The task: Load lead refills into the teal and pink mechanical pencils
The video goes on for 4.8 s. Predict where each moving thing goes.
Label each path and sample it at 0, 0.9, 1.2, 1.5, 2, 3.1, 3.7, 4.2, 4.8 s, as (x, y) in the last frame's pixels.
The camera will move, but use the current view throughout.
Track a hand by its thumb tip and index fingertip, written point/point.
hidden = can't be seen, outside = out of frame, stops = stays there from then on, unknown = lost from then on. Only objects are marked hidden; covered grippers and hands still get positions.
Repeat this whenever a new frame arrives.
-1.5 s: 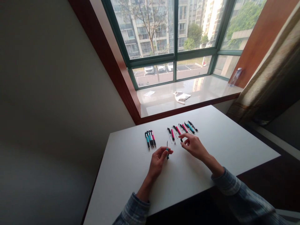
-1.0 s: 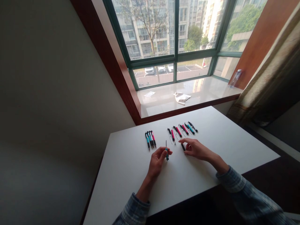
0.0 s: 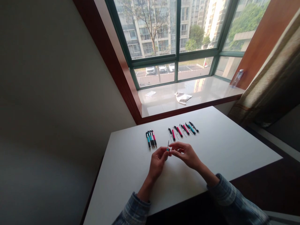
teal pen barrel with black grip: (167, 152) (161, 153) (156, 152) (156, 151) (156, 151) (162, 154) (161, 157) (163, 155) (166, 154)
thin white refill: (168, 144) (170, 156) (174, 155) (174, 155) (175, 152) (177, 157) stops
left hand: (170, 151)/(172, 151) (170, 152)/(169, 153) (164, 149)/(164, 149) (164, 149)/(164, 149) (165, 149)/(164, 150) (170, 155)/(170, 160) (162, 148)/(168, 148) (161, 148)/(168, 147) (162, 148)/(163, 146)
right hand: (171, 151)/(169, 148) (171, 159)/(169, 159) (176, 161)/(173, 157) (181, 161)/(176, 162) (179, 160)/(176, 164) (170, 160)/(166, 157) (176, 149)/(171, 144) (165, 164)/(168, 161) (170, 163)/(169, 158)

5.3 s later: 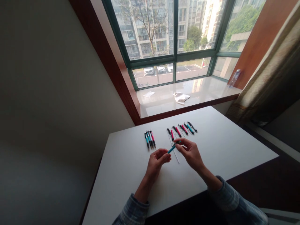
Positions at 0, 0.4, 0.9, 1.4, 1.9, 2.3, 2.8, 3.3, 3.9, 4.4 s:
teal pen barrel with black grip: (172, 148) (182, 139) (183, 151) (180, 152) (182, 155) stops
teal pen barrel with black grip: (148, 142) (148, 142) (148, 142) (148, 142) (148, 142) (148, 142) (148, 142) (148, 142) (145, 140) (155, 146)
left hand: (170, 154)/(168, 152) (168, 152)/(166, 151) (168, 153)/(166, 151) (171, 154)/(169, 153) (174, 157)/(173, 156) (172, 155)/(170, 149) (168, 152)/(167, 149) (159, 151)/(160, 149) (145, 147)/(149, 148) (156, 147)/(158, 145)
right hand: (176, 145)/(174, 142) (184, 143)/(181, 138) (188, 160)/(180, 158) (184, 161)/(179, 161) (174, 158)/(172, 154) (176, 152)/(173, 150) (177, 154)/(173, 153) (182, 146)/(179, 146) (186, 144)/(184, 145) (180, 139)/(188, 147)

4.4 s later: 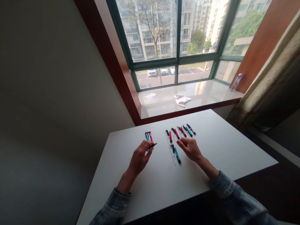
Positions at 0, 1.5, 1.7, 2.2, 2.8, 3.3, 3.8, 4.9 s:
teal pen barrel with black grip: (150, 147) (167, 147) (167, 147) (164, 146) (167, 148) (166, 148) (168, 149) (168, 149)
black pen top: hidden hidden hidden hidden (160, 153) (159, 153) (162, 154) (169, 145)
left hand: (152, 148)/(154, 146) (169, 148)/(171, 146) (169, 148)/(171, 147) (166, 146)/(167, 144) (170, 149)/(169, 147) (168, 149)/(168, 147) (171, 151)/(171, 148) (168, 148)/(173, 152)
right hand: (176, 141)/(184, 149) (172, 145)/(170, 144) (173, 143)/(171, 140) (180, 142)/(177, 141) (171, 149)/(177, 150) (181, 147)/(179, 147) (172, 149)/(179, 154) (170, 144)/(168, 135)

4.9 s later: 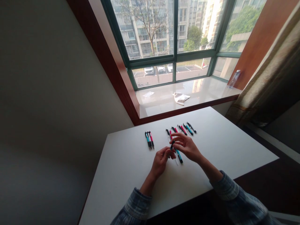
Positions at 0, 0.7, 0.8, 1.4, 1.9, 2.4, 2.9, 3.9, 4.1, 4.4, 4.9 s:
black pen top: (172, 146) (171, 145) (171, 145) (170, 144) (170, 144) (172, 130) (186, 145) (181, 145) stops
thin white refill: hidden hidden hidden hidden hidden (172, 144) (171, 144) (172, 144) (172, 143) (171, 144) (178, 142)
right hand: (173, 145)/(170, 135) (172, 146)/(169, 134) (172, 147)/(169, 133) (171, 147)/(169, 135) (171, 145)/(169, 135) (175, 132)/(174, 121) (185, 149)/(180, 137) (183, 150)/(176, 136) (183, 150)/(177, 137) (176, 148)/(174, 142) (181, 139)/(180, 140)

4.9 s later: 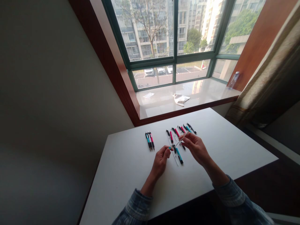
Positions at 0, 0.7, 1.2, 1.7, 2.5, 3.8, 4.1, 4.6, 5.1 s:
teal pen barrel with black grip: (169, 150) (158, 150) (161, 151) (162, 151) (165, 153) (164, 154) (166, 155) (169, 152) (174, 146)
thin white refill: (179, 143) (182, 156) (184, 156) (182, 154) hidden (184, 156) stops
left hand: (170, 149)/(173, 151) (167, 148)/(168, 150) (170, 149)/(170, 152) (171, 149)/(171, 152) (174, 152)/(173, 155) (166, 147)/(171, 148) (164, 146)/(171, 147) (165, 146)/(164, 143) (168, 150)/(168, 147)
right hand: (182, 140)/(180, 141) (181, 156)/(180, 155) (186, 161)/(184, 158) (187, 160)/(184, 160) (181, 157)/(177, 151) (183, 150)/(178, 147) (168, 161)/(170, 157) (171, 156)/(172, 156) (177, 148)/(176, 143)

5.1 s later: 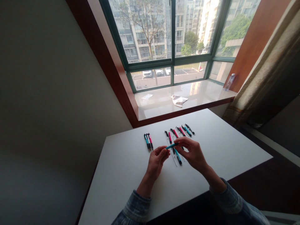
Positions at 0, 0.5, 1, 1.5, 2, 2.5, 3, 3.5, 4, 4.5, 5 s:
teal pen barrel with black grip: (172, 146) (191, 146) (187, 150) (186, 153) (186, 153) (186, 153) (186, 153) (186, 153) (186, 153) (186, 153) hidden
teal pen with black grip: (147, 142) (147, 142) (147, 142) (147, 142) (147, 142) (147, 142) (147, 142) (143, 143) (138, 146) (170, 147) (171, 147)
left hand: (167, 150)/(167, 147) (167, 149)/(166, 147) (169, 150)/(167, 149) (173, 152)/(172, 152) (174, 153)/(173, 149) (170, 150)/(169, 148) (160, 148)/(161, 147) (141, 152)/(147, 148) (141, 146)/(143, 144) (174, 149)/(174, 146) (173, 149)/(175, 146)
right hand: (176, 148)/(174, 143) (193, 148)/(192, 145) (189, 155)/(186, 152) (183, 154)/(181, 151) (181, 148)/(179, 147) (183, 150)/(180, 151) (184, 149)/(182, 148) (186, 147)/(184, 147) (187, 145)/(185, 145) (175, 139)/(182, 147) (172, 143)/(176, 147)

